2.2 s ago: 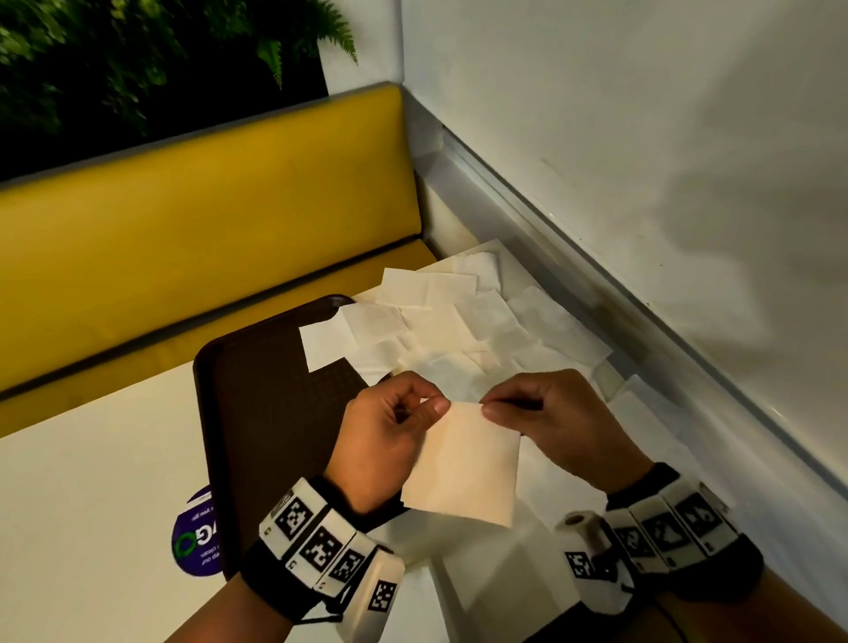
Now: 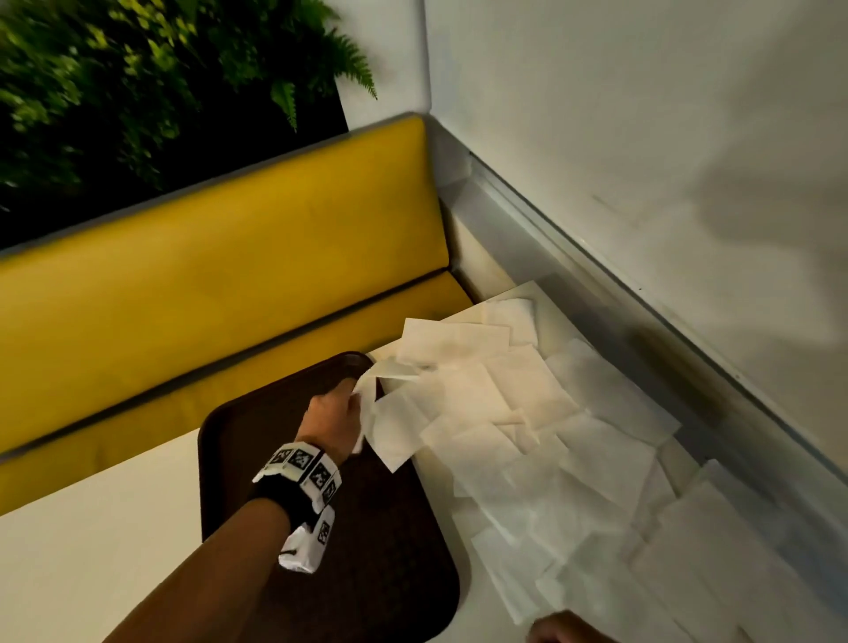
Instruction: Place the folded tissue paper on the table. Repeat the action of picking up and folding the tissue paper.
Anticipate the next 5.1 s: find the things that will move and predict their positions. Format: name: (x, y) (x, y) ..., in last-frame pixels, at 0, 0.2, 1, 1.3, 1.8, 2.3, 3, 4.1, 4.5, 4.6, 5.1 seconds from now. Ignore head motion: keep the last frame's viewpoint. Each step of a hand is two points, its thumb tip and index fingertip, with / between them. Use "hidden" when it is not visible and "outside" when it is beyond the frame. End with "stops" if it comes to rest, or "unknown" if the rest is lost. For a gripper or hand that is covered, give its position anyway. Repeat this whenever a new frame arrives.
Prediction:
white tissue paper: (372, 388) (425, 431) (508, 566) (534, 580) (539, 573) (541, 595) (551, 624) outside outside outside hidden
white tissue paper: (401, 424) (401, 424) (401, 424) (401, 424) (401, 424) (401, 424) (401, 424) (401, 424) (401, 424) (401, 424) (422, 416)
left hand: (356, 396)/(360, 396) (407, 431)/(414, 403) (439, 577)/(457, 561) (418, 544)/(492, 568) (491, 609)/(496, 615) (460, 576)/(478, 573) (511, 599)/(514, 602) outside (369, 503)/(383, 435) unknown
right hand: (565, 592)/(560, 584) (513, 539)/(512, 519) (536, 616)/(518, 612) outside (573, 629)/(552, 615) (571, 642)/outside (537, 625)/(522, 602) outside outside unknown

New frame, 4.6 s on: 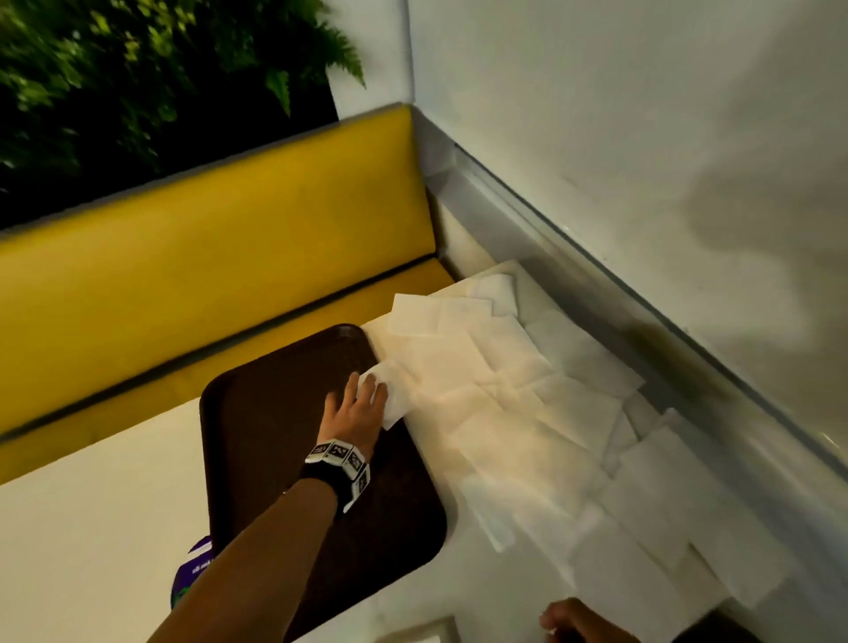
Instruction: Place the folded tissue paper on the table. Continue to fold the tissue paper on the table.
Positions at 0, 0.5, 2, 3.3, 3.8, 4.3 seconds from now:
white tissue paper: (392, 391) (413, 371) outside outside outside outside

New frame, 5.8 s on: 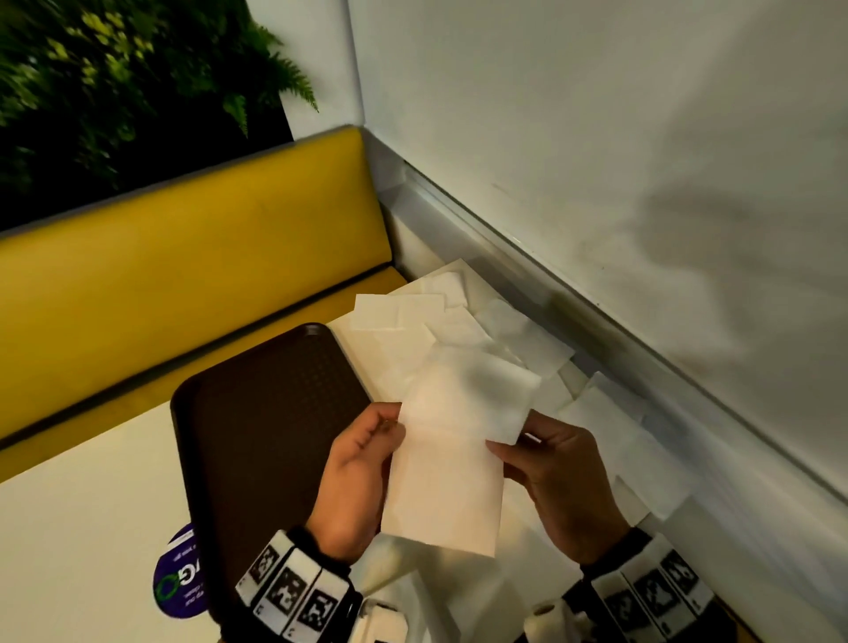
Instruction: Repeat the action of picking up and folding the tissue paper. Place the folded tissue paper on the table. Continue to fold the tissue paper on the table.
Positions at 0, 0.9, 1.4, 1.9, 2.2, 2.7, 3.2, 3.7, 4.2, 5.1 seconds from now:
white tissue paper: (456, 448) (491, 484) (407, 570) outside (407, 630) (407, 630) (407, 630) (407, 630) (407, 630) hidden
white tissue paper: (558, 510) (558, 510) (558, 510) (558, 510) (558, 510) (558, 510) (595, 461) (489, 436) (425, 475) outside
left hand: (398, 425)/(420, 421) (457, 434)/(463, 441) (374, 512)/(375, 522) (364, 609)/(360, 616) (397, 578)/(389, 554) (546, 506)/(569, 458) (570, 458)/(558, 455) (467, 422)/(468, 414) (409, 462)/(409, 452) (355, 598)/(353, 604)
right hand: (489, 442)/(480, 427) (502, 437)/(495, 435) (421, 515)/(412, 514) (409, 600)/(413, 602) (444, 579)/(449, 581) (605, 598)/(605, 600) (604, 566)/(601, 564) (512, 434)/(496, 431) (471, 459)/(478, 434) (405, 586)/(406, 582)

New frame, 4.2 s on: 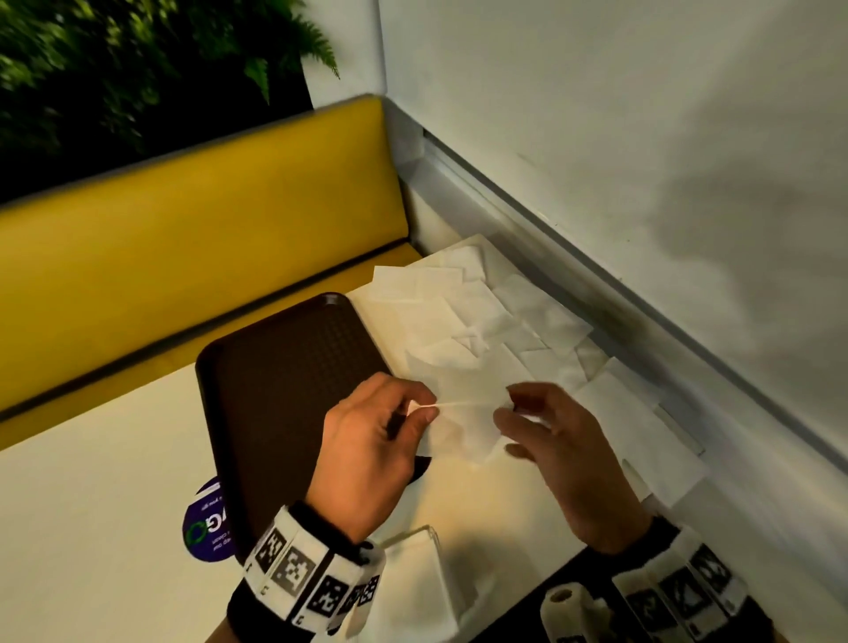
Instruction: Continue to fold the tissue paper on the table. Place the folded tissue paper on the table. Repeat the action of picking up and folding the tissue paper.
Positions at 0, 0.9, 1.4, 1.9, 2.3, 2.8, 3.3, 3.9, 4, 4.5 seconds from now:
white tissue paper: (462, 408) (390, 607) (442, 576) (442, 576) (442, 576) (442, 576) (442, 576) (442, 576) (442, 576) hidden
white tissue paper: (643, 437) (643, 437) (643, 437) (643, 437) (641, 430) (676, 373) (526, 392) (498, 408) (510, 422) (528, 432)
left hand: (435, 413)/(436, 403) (374, 546)/(373, 552) (422, 536)/(424, 503) (610, 474)/(620, 439) (625, 472)/(633, 430) (644, 404)/(640, 372) (518, 389)/(534, 386) (477, 414)/(483, 392) (475, 410)/(482, 397) (495, 391)/(495, 393)
right hand: (496, 412)/(502, 390) (422, 538)/(423, 535) (463, 531)/(467, 511) (665, 524)/(671, 529) (676, 465)/(677, 478) (685, 358)/(678, 346) (578, 372)/(572, 346) (533, 391)/(549, 357) (546, 392)/(558, 366) (565, 399)/(551, 396)

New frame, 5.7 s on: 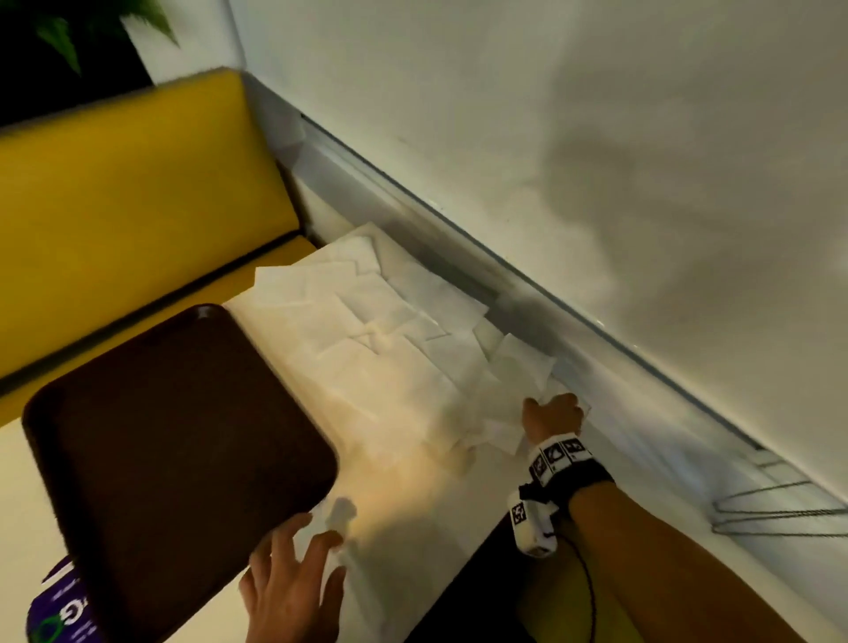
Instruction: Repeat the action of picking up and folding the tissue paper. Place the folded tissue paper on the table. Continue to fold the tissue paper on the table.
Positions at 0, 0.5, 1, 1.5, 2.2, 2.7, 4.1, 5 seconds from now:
white tissue paper: (511, 384) (498, 386) (484, 369) (438, 382) (413, 411) (381, 453) (329, 626) (329, 626)
left hand: (346, 592)/(341, 554) (386, 540)/(387, 491) (441, 424)/(445, 406) (416, 398)/(417, 366) (385, 414)/(386, 394) (352, 424)/(349, 421) (402, 430)/(420, 391) (414, 382)/(429, 376)
right hand: (526, 404)/(555, 403) (514, 395)/(529, 390) (500, 370)/(497, 363) (470, 361)/(456, 360) (460, 383)/(470, 348) (404, 423)/(389, 417) (495, 500)/(493, 489) (511, 471)/(510, 469)

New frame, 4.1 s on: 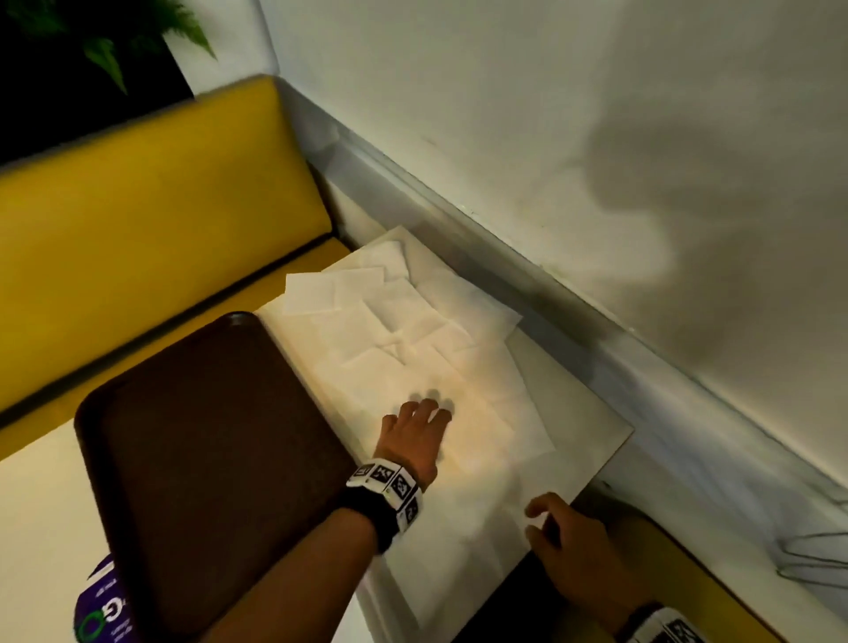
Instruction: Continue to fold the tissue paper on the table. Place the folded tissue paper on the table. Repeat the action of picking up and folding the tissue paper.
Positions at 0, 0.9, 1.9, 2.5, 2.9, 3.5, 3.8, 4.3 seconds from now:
white tissue paper: (457, 411) (470, 384) (430, 455) (424, 456) (348, 589) (354, 640) (354, 640) hidden
left hand: (429, 447)/(449, 406) (443, 396)/(459, 389) (366, 400)/(391, 394) (413, 405)/(417, 407) (312, 536)/(313, 542) (311, 620)/(297, 595) (387, 492)/(385, 464) (521, 468)/(514, 408)
right hand: (525, 532)/(524, 520) (545, 500)/(543, 498) (458, 414)/(439, 413) (424, 407)/(417, 408) (373, 521)/(372, 530) (337, 597)/(345, 579) (443, 542)/(452, 532) (550, 511)/(553, 511)

